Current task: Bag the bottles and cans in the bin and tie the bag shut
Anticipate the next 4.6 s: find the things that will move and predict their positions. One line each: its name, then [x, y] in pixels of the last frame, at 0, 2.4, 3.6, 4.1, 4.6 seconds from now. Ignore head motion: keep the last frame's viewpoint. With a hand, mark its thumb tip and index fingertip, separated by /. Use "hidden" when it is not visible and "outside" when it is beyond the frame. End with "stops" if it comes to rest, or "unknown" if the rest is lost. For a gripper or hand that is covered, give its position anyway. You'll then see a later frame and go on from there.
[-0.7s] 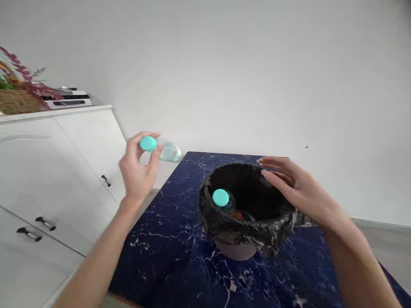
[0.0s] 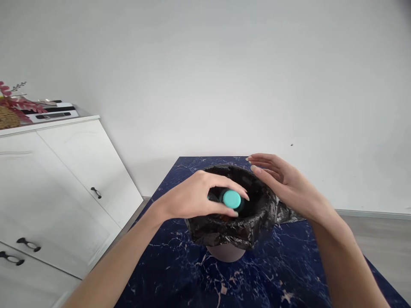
clear plastic bottle with teal cap: [231, 202] [221, 211] stops
filled black trash bag: [234, 224] [224, 184] [226, 186] [227, 188] [230, 186]
left hand: [240, 216]/[255, 198] [180, 171]/[183, 164] [176, 152]/[180, 160] [177, 151]/[182, 157] [176, 154]/[179, 159]
right hand: [254, 169]/[250, 159] [267, 168]/[256, 160] [291, 141]/[281, 157] [269, 192]/[241, 155] [283, 148]/[265, 157]

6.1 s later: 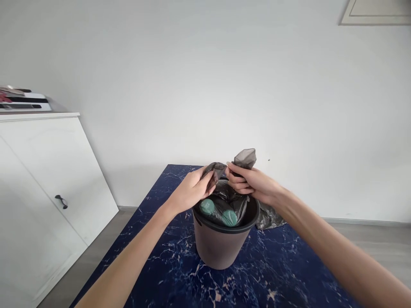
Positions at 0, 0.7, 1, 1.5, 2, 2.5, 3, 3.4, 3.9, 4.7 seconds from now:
filled black trash bag: [225, 204] [218, 197] [222, 203] [225, 204] [225, 200] [218, 202] [218, 204] [227, 200] [221, 194] [220, 197]
left hand: [219, 170]/[216, 187] [210, 147]/[213, 163] [216, 156]/[215, 175] [216, 159]/[218, 177] [218, 175]/[217, 192] [216, 161]/[217, 175] [227, 192]/[225, 157] [230, 183]/[229, 184] [211, 172]/[214, 178] [197, 161]/[194, 171]
right hand: [222, 163]/[234, 179] [222, 166]/[228, 169] [238, 152]/[234, 160] [230, 166]/[228, 171] [237, 151]/[232, 160] [204, 199]/[203, 184] unknown

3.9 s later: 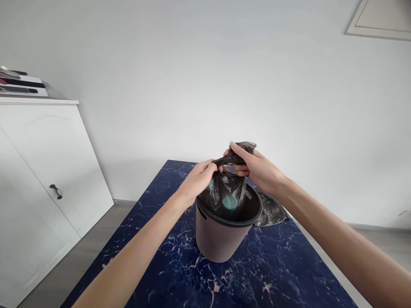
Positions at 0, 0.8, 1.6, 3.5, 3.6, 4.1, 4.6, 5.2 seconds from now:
filled black trash bag: [229, 188] [227, 191] [232, 196] [229, 201] [228, 201] [230, 200] [231, 201] [226, 201]
left hand: [219, 167]/[222, 173] [206, 155]/[203, 165] [230, 168]/[230, 180] [229, 178]/[229, 196] [225, 175]/[227, 191] [232, 186]/[228, 203] [225, 185]/[228, 187] [220, 176]/[220, 174]
right hand: [227, 142]/[230, 159] [241, 173]/[232, 183] [222, 169]/[218, 182] [228, 179]/[233, 190] [224, 189]/[227, 191] [224, 160]/[231, 188] [229, 177]/[226, 195] [240, 188]/[223, 189]

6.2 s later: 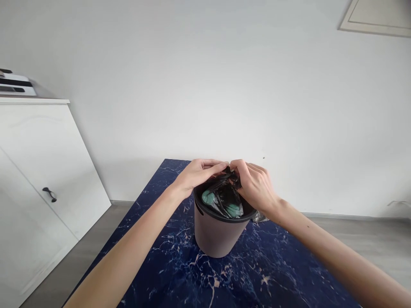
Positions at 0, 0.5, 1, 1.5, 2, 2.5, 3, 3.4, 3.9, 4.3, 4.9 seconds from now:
filled black trash bag: [223, 197] [224, 197] [228, 194] [221, 197] [238, 172] [276, 218] [310, 257] [302, 262] stops
left hand: [230, 165]/[230, 167] [231, 172]/[231, 171] [209, 171]/[203, 168] [217, 172]/[209, 164] [175, 225]/[176, 226] [180, 252]/[180, 253] [183, 252]/[182, 252] [183, 253]/[183, 253] [184, 254]/[184, 253] [183, 256]/[183, 256] [183, 260]/[184, 263]
right hand: [244, 180]/[230, 172] [236, 177]/[231, 179] [245, 191]/[238, 184] [222, 192]/[217, 190] [268, 135]/[265, 143] unknown

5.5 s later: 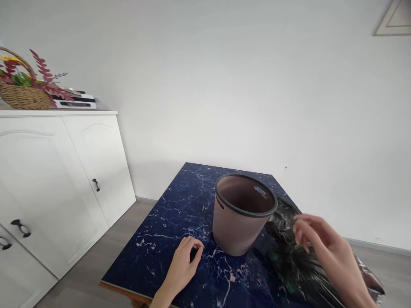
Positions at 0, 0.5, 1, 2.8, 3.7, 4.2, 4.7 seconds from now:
empty black trash bag: [284, 218] [284, 218] [293, 212] hidden [236, 252] [238, 253] hidden
left hand: [203, 247]/[204, 252] [204, 244]/[205, 248] [205, 244]/[205, 246] [187, 204]/[188, 186] [208, 217]/[202, 214] [181, 203]/[176, 200] [162, 181]/[157, 183]
right hand: [301, 224]/[296, 221] [267, 214]/[270, 210] [268, 208]/[272, 205] unknown

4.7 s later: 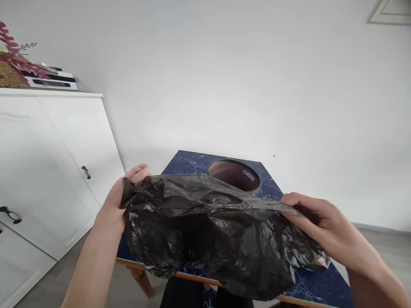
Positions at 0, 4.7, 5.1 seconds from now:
empty black trash bag: [215, 235] [261, 215] [240, 182]
mauve waste bin with dark rim: [234, 181] [224, 204] [216, 203]
left hand: [151, 164]/[147, 167] [210, 182]/[209, 166] [215, 162]/[218, 162]
right hand: [280, 209]/[281, 220] [251, 194]/[237, 197] [234, 167]/[227, 165]

